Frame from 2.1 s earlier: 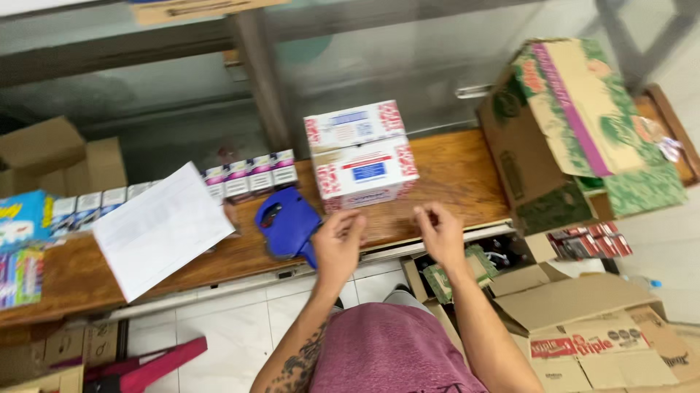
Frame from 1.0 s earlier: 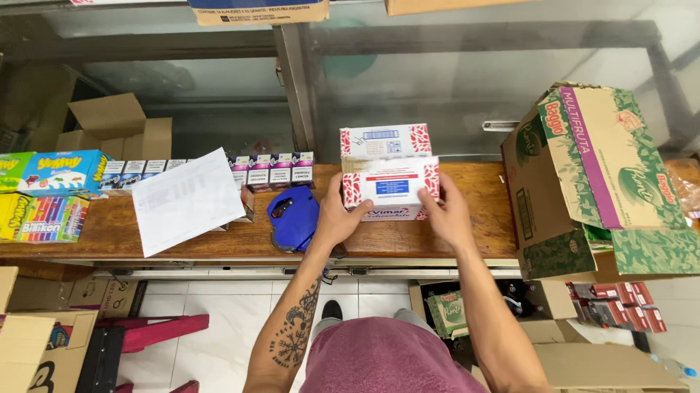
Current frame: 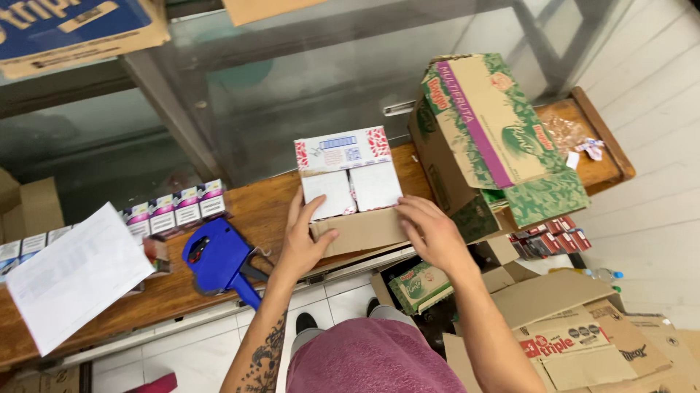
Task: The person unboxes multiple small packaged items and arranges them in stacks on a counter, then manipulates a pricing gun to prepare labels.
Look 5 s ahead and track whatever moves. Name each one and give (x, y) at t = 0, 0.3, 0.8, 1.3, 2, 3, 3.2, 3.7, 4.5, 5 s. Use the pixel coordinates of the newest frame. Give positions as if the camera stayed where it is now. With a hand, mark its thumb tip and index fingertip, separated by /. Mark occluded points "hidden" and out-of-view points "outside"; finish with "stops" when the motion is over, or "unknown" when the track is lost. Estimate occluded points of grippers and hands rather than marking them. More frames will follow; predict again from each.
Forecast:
white and red cardboard snack box: (349, 183) (364, 176) (359, 177) (356, 175) (359, 177) (361, 179) (362, 177) (368, 175) (398, 166) (397, 169)
green Baggio Multifruta carton: (487, 144) (487, 144) (478, 147) (480, 146) (488, 147) (568, 129) stops
left hand: (336, 234)/(323, 196) (354, 226)/(348, 197) (348, 228)/(341, 202) (346, 227)/(340, 200) (344, 226)/(337, 200) (347, 228)/(340, 203) (347, 225)/(339, 201) (357, 224)/(349, 199) (405, 191)/(376, 156) (405, 196)/(391, 163)
right hand: (405, 224)/(394, 210) (390, 201)/(388, 181) (420, 148)/(419, 133) (423, 145)/(420, 131) (427, 144)/(423, 132) (488, 136)/(490, 121) (427, 163)/(420, 156) (464, 155)/(463, 153) (414, 181)/(425, 145) (400, 184)/(420, 130)

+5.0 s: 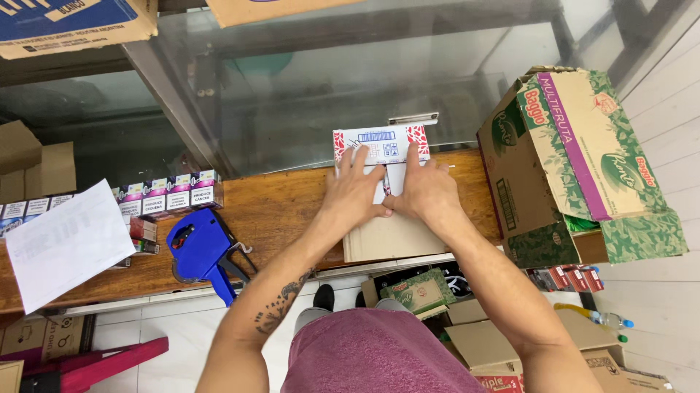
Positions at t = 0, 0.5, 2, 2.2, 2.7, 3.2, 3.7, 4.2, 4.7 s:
white and red cardboard snack box: (384, 186) (385, 176) (388, 171) (386, 172) (414, 197) (430, 174) (432, 161) stops
white and red wrapped snack: hidden hidden (379, 194) (379, 194) (379, 194) (379, 194) (379, 194) (430, 180) (406, 186)
left hand: (387, 215)/(379, 178) (395, 208)/(389, 174) (370, 234)/(344, 183) (367, 230)/(345, 186) (391, 248)/(368, 205) (413, 230)/(388, 186) (414, 234)/(373, 176) (377, 225)/(356, 196) (367, 222)/(370, 205)
right hand: (384, 202)/(414, 148) (408, 186)/(411, 140) (415, 131)/(415, 103) (404, 119)/(410, 102) (431, 147)/(437, 159) (490, 141)/(486, 128) (458, 194)/(457, 188) (433, 198)/(440, 200) (422, 212)/(422, 208)

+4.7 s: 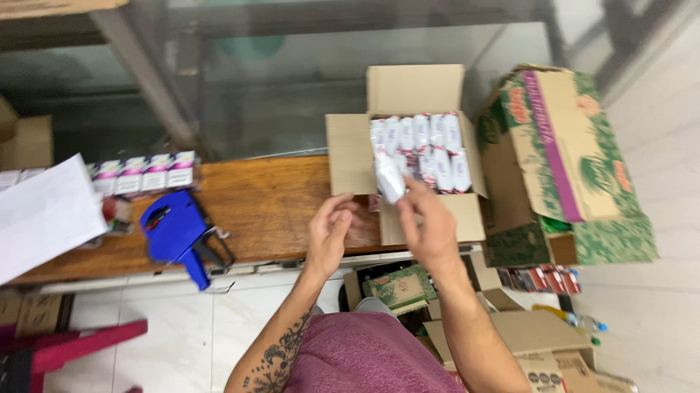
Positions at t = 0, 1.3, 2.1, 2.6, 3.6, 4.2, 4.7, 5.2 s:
blue pricing gun: (177, 230) (166, 227) (170, 239) (214, 256) (230, 274) stops
white and red wrapped snack: (388, 177) (273, 204) (265, 203) stops
left hand: (347, 211)/(353, 195) (205, 235)/(169, 221) (155, 260)/(148, 240) (209, 261)/(219, 205) (220, 290)/(237, 227) (222, 286)/(237, 225) stops
right hand: (402, 203)/(403, 200) (288, 200)/(295, 191) (170, 278)/(192, 203) (242, 307)/(251, 229) (263, 253)/(260, 238) stops

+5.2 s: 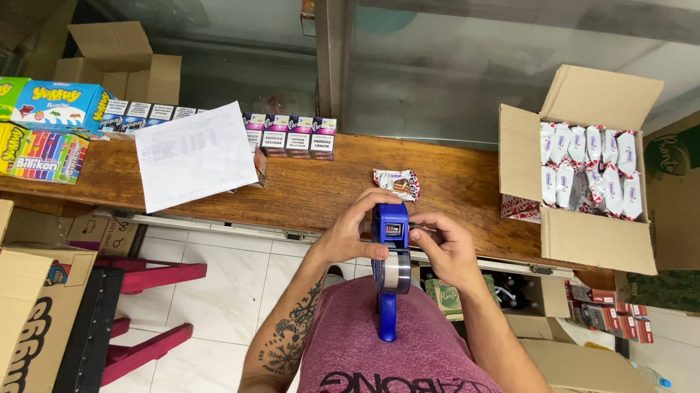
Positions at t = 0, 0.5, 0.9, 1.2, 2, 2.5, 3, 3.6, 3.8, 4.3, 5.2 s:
right hand: (411, 231)/(409, 217) (413, 231)/(410, 220) (414, 228)/(409, 221) (419, 229)/(412, 226) (418, 227)/(411, 224) (423, 223)/(413, 236) (417, 230)/(414, 219) (421, 227)/(413, 232) (420, 230)/(412, 227) (416, 232)/(415, 225) (417, 231)/(415, 222)

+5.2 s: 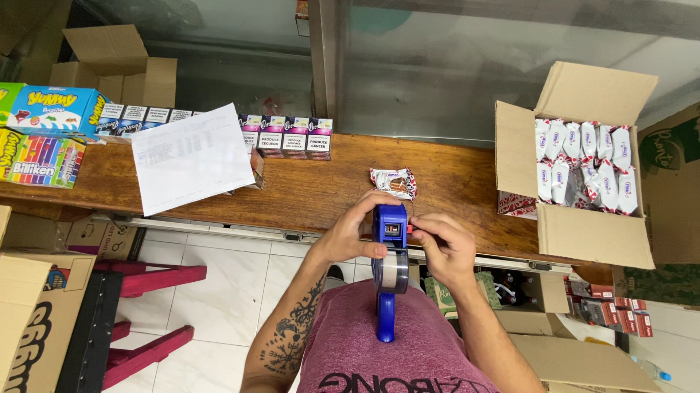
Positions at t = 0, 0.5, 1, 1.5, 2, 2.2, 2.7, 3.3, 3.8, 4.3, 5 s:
right hand: (413, 229)/(411, 220) (414, 230)/(412, 221) (416, 230)/(413, 219) (419, 227)/(411, 217) (409, 234)/(409, 222) (410, 233)/(408, 223) (410, 232)/(410, 222) (421, 222)/(415, 240) (422, 220)/(414, 239) (422, 220)/(415, 231) (423, 221)/(415, 240)

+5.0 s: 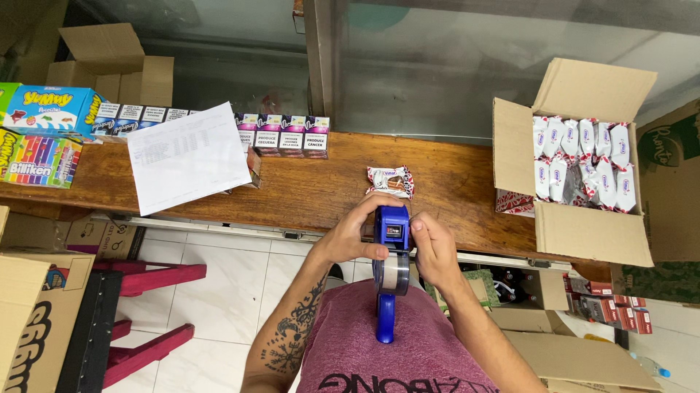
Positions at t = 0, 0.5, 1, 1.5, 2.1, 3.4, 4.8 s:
blue pricing gun: (392, 250) (392, 250) (393, 249) (393, 244) (412, 224) (414, 228) (436, 241)
white and red wrapped snack: (389, 181) (389, 181) (389, 181) (389, 181) (389, 181) (375, 169) (359, 146)
left hand: (389, 260)/(401, 206) (390, 258)/(402, 205) (391, 259)/(404, 205) (387, 249)/(404, 201) (413, 222)/(407, 183) (367, 188)/(368, 155) (406, 177)/(417, 169)
right hand: (420, 221)/(412, 240) (421, 219)/(410, 240) (419, 215)/(405, 232) (438, 224)/(417, 237) (396, 265)/(404, 253) (407, 275)/(407, 262) (431, 285)/(430, 272)

